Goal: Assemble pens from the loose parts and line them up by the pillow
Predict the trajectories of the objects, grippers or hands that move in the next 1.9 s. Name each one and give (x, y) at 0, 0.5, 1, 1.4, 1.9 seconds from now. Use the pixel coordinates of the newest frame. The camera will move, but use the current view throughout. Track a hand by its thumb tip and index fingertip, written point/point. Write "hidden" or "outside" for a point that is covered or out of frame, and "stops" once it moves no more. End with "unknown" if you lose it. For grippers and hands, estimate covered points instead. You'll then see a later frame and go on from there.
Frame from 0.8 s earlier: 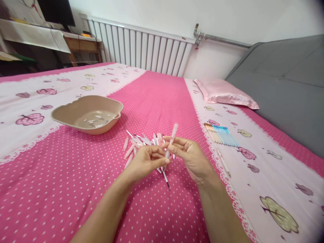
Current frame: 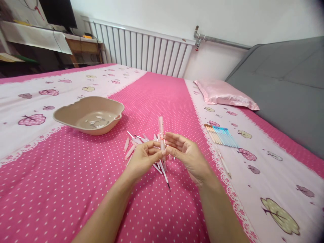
assembled pink pen: (162, 138) (155, 133) (183, 125) (239, 147) (229, 155)
left hand: (171, 153)/(167, 148) (166, 146)/(163, 143) (165, 142)/(161, 138) (167, 143)/(161, 141) (169, 145)/(162, 142)
right hand: (165, 149)/(167, 135) (157, 152)/(164, 145) (185, 144)/(186, 137) (242, 164)/(243, 159) (235, 167)/(235, 163)

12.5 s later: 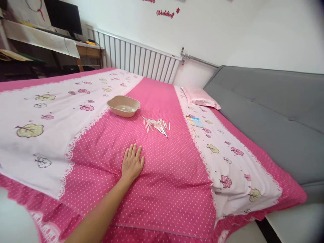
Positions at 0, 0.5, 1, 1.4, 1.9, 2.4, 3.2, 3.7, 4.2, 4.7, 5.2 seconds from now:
white pen refill with dark tip: (164, 132) (164, 132) (164, 132) (164, 132) (165, 130) (167, 130) (174, 119) (183, 110) (183, 109) (180, 109) (178, 110)
translucent pink pen front barrel: hidden hidden hidden hidden hidden (145, 126) (158, 121) (168, 117) (170, 120) (171, 121) (172, 122)
left hand: (143, 157)/(141, 146) (146, 148)/(143, 140) (156, 116)/(155, 113) (155, 113)/(154, 112) (146, 117)/(144, 118) (147, 120)/(144, 121) unknown

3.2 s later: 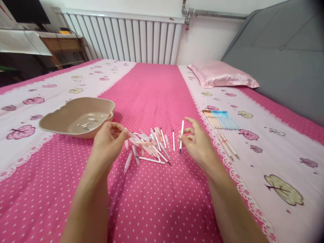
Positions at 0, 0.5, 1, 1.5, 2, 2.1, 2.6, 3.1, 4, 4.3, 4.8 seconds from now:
white pen refill with dark tip: (182, 136) (204, 118) (204, 117) (194, 119) (190, 121) (190, 122) (184, 124) (175, 133) (163, 142) (160, 148) (156, 147)
translucent pink pen front barrel: (148, 142) (165, 135) (171, 140) (175, 144) (178, 148) (177, 148) (177, 146) (173, 143) (162, 157) (152, 176) (151, 176)
right hand: (180, 135)/(184, 119) (203, 118)/(224, 100) (203, 119)/(226, 96) (194, 123)/(208, 96) (191, 123)/(199, 98) (191, 123)/(198, 99) (184, 127)/(189, 103) (179, 129)/(177, 116) (169, 134)/(160, 127) (169, 136)/(162, 126) (150, 181)/(159, 180)

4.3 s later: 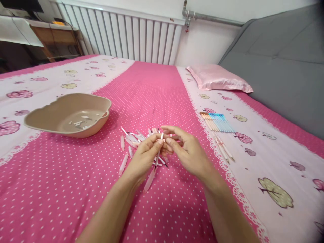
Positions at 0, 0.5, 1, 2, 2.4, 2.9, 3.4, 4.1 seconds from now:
white pen refill with dark tip: (159, 150) (155, 149) (149, 144) (158, 142) (166, 131) (150, 126) (148, 129) (158, 135)
translucent pink pen front barrel: (150, 180) (148, 180) (149, 174) (160, 153) (164, 139) (151, 134) (149, 136) (160, 141)
pink patterned pen upper barrel: hidden hidden hidden hidden hidden (165, 143) (165, 142) (181, 121)
left hand: (167, 140)/(171, 139) (161, 139)/(164, 138) (153, 132)/(152, 124) (152, 131)/(155, 123) (166, 144)/(165, 132) (158, 137)/(153, 126) (155, 138)/(153, 131) (164, 142)/(164, 137)
right hand: (168, 138)/(161, 128) (146, 185)/(156, 183) (148, 176)/(151, 177) (156, 152)/(157, 151) (163, 138)/(162, 134) (166, 138)/(163, 133) (167, 147)/(168, 143) (177, 130)/(175, 123)

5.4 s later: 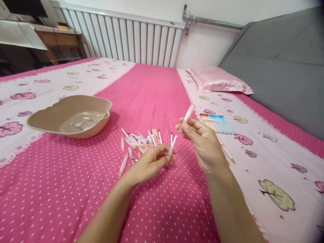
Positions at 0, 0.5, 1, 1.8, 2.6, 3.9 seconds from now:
pink patterned pen upper barrel: (187, 117) (184, 117) (183, 118) (180, 120) (178, 121) (174, 124)
left hand: (173, 157)/(174, 161) (173, 158)/(174, 161) (173, 158)/(173, 161) (173, 156)/(173, 159) (174, 155)/(173, 157) (173, 153)/(176, 154)
right hand: (183, 123)/(181, 120) (179, 125)/(178, 121) (176, 126)/(176, 122) (175, 128)/(175, 124) (173, 129)/(173, 126) (170, 133)/(169, 128)

